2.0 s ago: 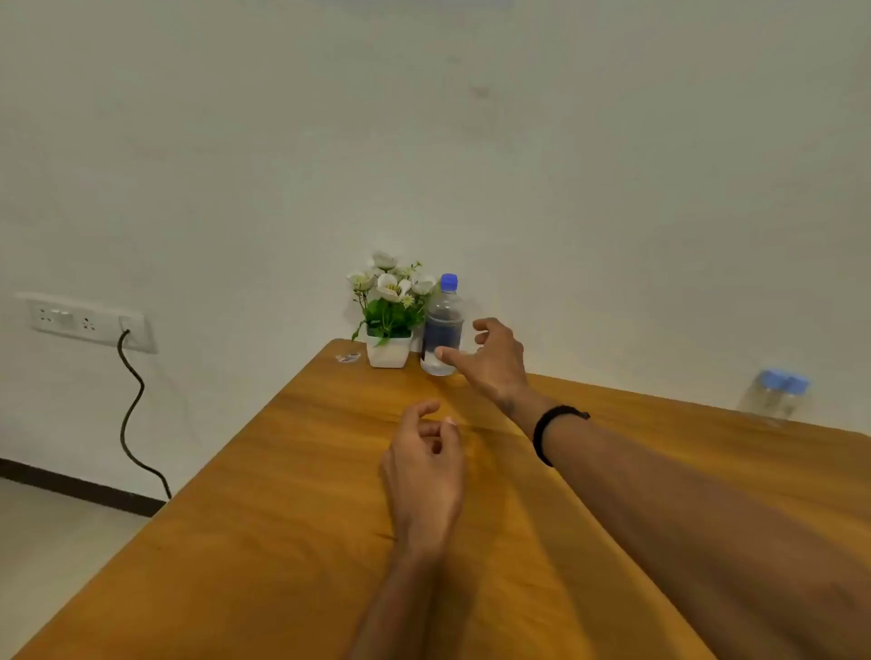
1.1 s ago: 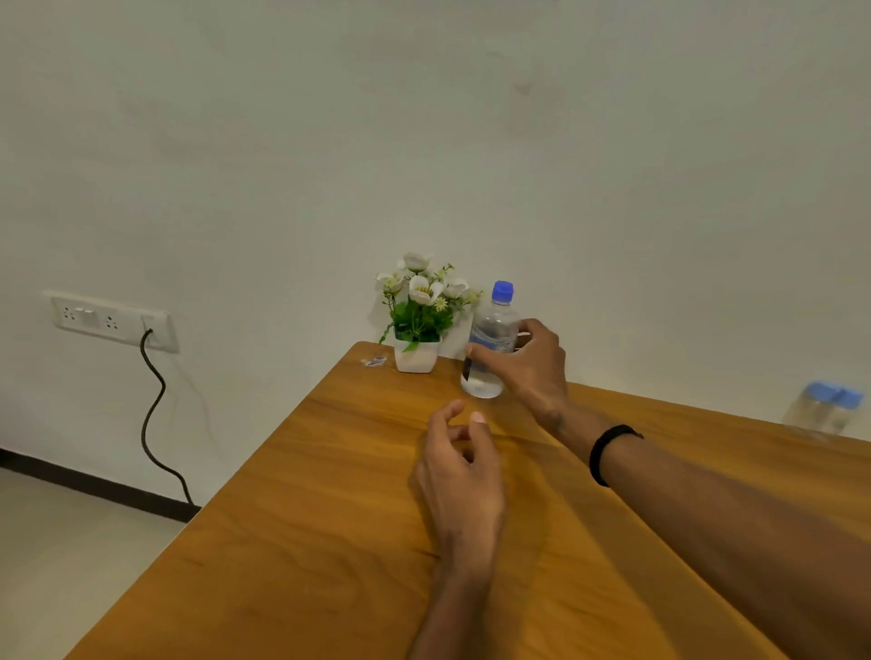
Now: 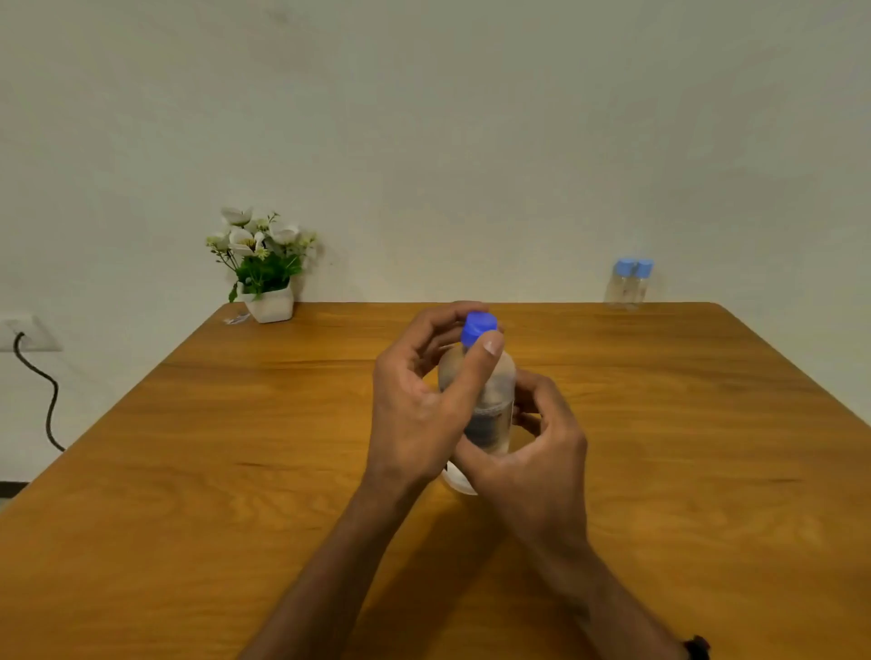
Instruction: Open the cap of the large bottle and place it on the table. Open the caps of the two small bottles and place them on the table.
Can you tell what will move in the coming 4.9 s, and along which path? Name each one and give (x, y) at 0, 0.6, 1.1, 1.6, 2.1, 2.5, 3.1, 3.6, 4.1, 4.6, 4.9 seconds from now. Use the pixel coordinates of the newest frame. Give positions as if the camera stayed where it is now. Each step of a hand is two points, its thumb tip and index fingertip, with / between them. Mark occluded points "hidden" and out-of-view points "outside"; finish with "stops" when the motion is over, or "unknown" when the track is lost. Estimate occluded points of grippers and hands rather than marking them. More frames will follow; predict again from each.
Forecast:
large clear plastic bottle: (479, 415) (469, 420) (477, 413) (476, 412) (473, 407) (464, 396) (414, 366) stops
dark blue bottle cap: (479, 328) (462, 336) (409, 340) (393, 412) (400, 427) (399, 427) (372, 407) stops
small light blue cap: (642, 268) (642, 268) (642, 268) (642, 268) (642, 268) (642, 268) (642, 268) (642, 268) (642, 268) (643, 268) (662, 268)
left hand: (489, 337)/(476, 313) (469, 346)/(459, 328) (418, 350)/(410, 315) (403, 425)/(406, 393) (410, 439)/(416, 405) (412, 434)/(413, 394) (376, 411)/(369, 383) (367, 373)/(383, 364) (635, 363)/(627, 349) (613, 373)/(608, 358) (615, 366)/(612, 361)
right hand: (443, 425)/(494, 373) (437, 431)/(487, 373) (442, 424)/(495, 370) (440, 423)/(495, 370) (443, 436)/(489, 372) (446, 448)/(482, 385) (400, 408)/(436, 361) (515, 412)/(539, 381) (642, 332)/(662, 306) (649, 291)/(640, 259) (662, 274)/(659, 263)

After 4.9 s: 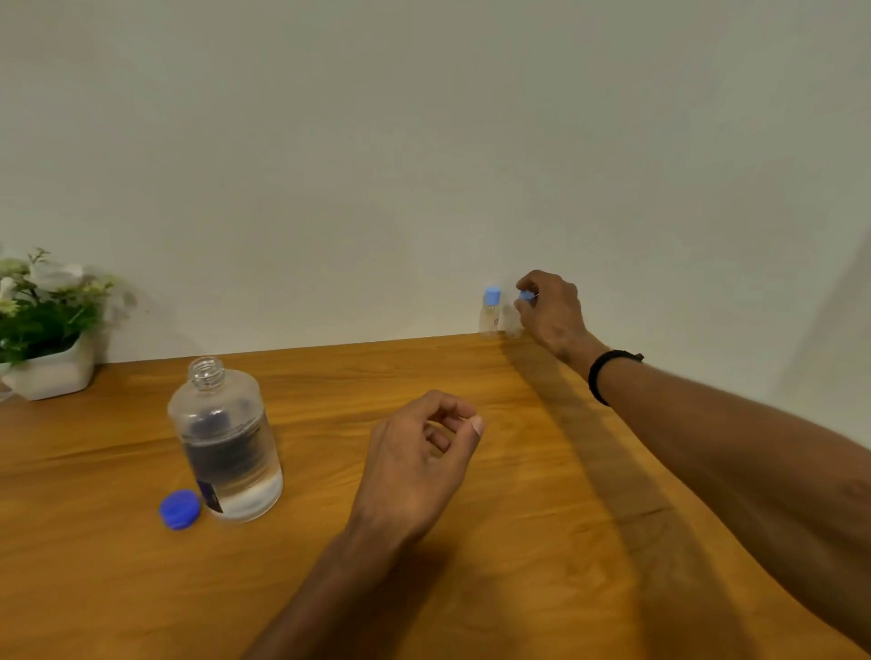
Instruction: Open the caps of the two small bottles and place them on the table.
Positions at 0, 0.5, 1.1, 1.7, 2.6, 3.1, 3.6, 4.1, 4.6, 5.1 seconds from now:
small clear bottle: (517, 317) (396, 468) (341, 520) (317, 614) (332, 596) (327, 615) (335, 592) (367, 531) (376, 517) (379, 515)
small light blue cap: (527, 295) (423, 436) (350, 460) (306, 528) (313, 515) (300, 527) (299, 525) (304, 533) (293, 522) (315, 546)
left hand: (478, 415)/(475, 408) (365, 516)/(344, 473) (352, 571)/(329, 504) (289, 522)/(333, 486) (282, 540)/(311, 485) (297, 547)/(319, 490) (296, 541)/(296, 510) (306, 531)/(295, 515) (297, 531)/(275, 519) (320, 559)/(309, 538)
right hand: (526, 301)/(523, 291) (420, 412)/(440, 412) (334, 523)/(344, 498) (324, 602)/(280, 592) (330, 587)/(315, 551) (316, 613)/(304, 577) (323, 594)/(323, 545) (348, 549)/(341, 495) (367, 518)/(396, 471) (340, 545)/(394, 423)

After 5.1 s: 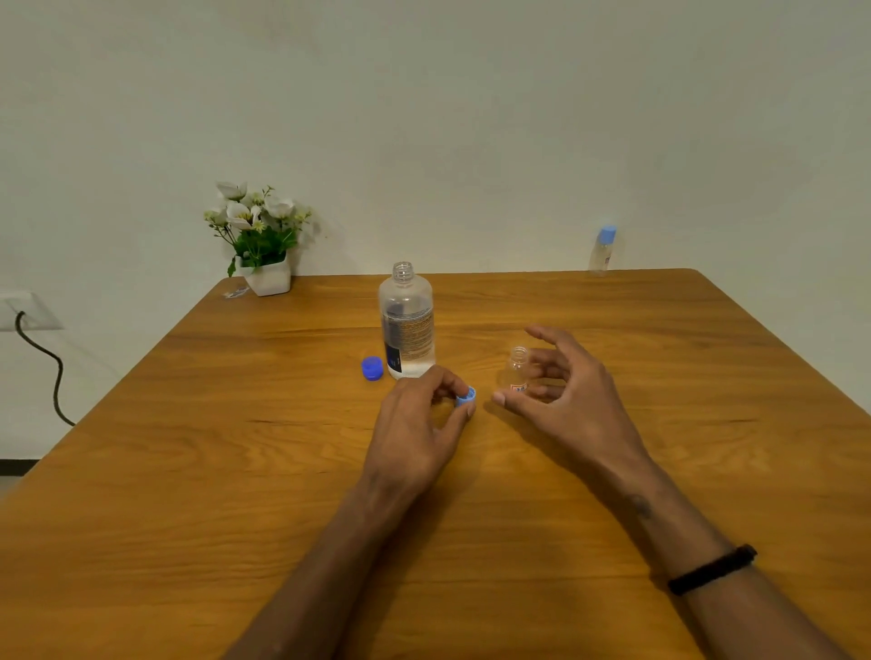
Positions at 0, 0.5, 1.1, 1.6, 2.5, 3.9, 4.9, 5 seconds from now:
small clear bottle: (602, 259) (602, 259) (602, 259) (598, 246) (477, 414) (529, 409) stops
small light blue cap: (607, 235) (607, 235) (607, 235) (606, 227) (455, 370) (488, 408) (453, 391) (450, 393)
left hand: (473, 401)/(466, 387) (468, 388)/(460, 353) (465, 358)/(477, 345) (468, 345)/(478, 340) (447, 364)/(466, 339) (483, 392)/(469, 393) (446, 375)/(460, 370) (459, 387)/(457, 379)
right hand: (489, 392)/(527, 320) (582, 324)/(585, 305) (590, 274)/(595, 256) (583, 261)/(585, 257) (480, 414)/(466, 392) (508, 430)/(512, 386) (513, 403)/(541, 383) (514, 411)/(539, 388)

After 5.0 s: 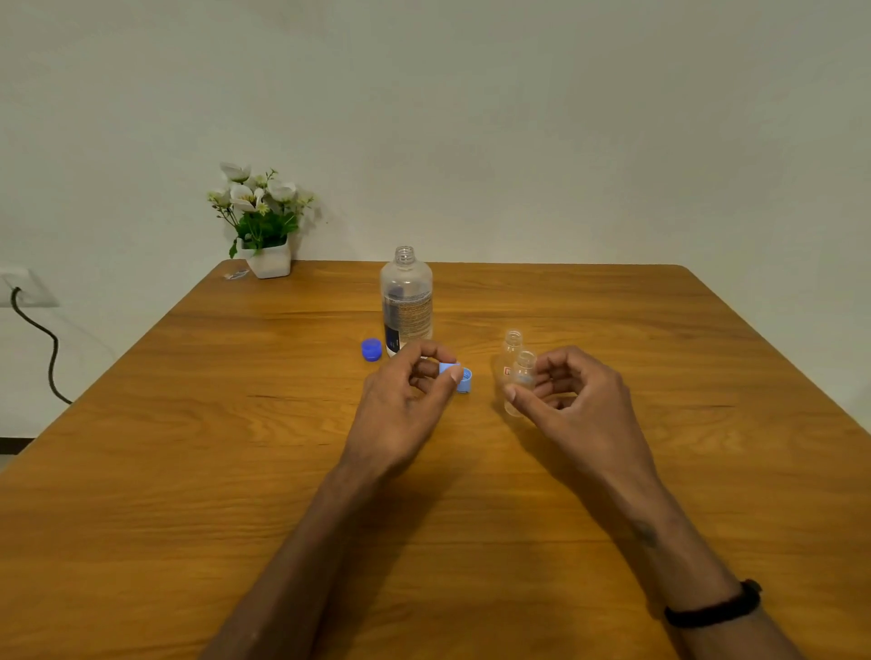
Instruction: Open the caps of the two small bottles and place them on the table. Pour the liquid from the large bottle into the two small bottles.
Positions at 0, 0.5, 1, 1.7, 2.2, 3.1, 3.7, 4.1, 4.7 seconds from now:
large clear plastic bottle: (407, 302) (407, 302) (407, 302) (407, 302) (410, 300) (627, 334) (598, 363) (596, 367) (594, 371)
small clear bottle: (520, 384) (495, 406) (511, 396) (511, 396) (511, 396) (511, 396) (510, 393) (513, 388) (517, 393)
small light blue cap: (448, 372) (450, 392) (459, 400) (459, 400) (459, 400) (459, 400) (459, 400) (459, 400) hidden
left hand: (456, 365)/(454, 358) (459, 399)/(456, 374) (460, 368)/(443, 375) (398, 353)/(374, 314) (408, 347)/(384, 310) (521, 417)/(500, 367) (526, 407)/(503, 365) (527, 402)/(507, 371) (537, 413)/(519, 369)
right hand: (507, 389)/(531, 369) (487, 421)/(498, 388) (499, 408)/(518, 368) (410, 320)/(429, 260) (400, 318)/(416, 278) (598, 350)/(638, 298) (569, 395)/(610, 325) (567, 405)/(608, 332) (573, 406)/(605, 333)

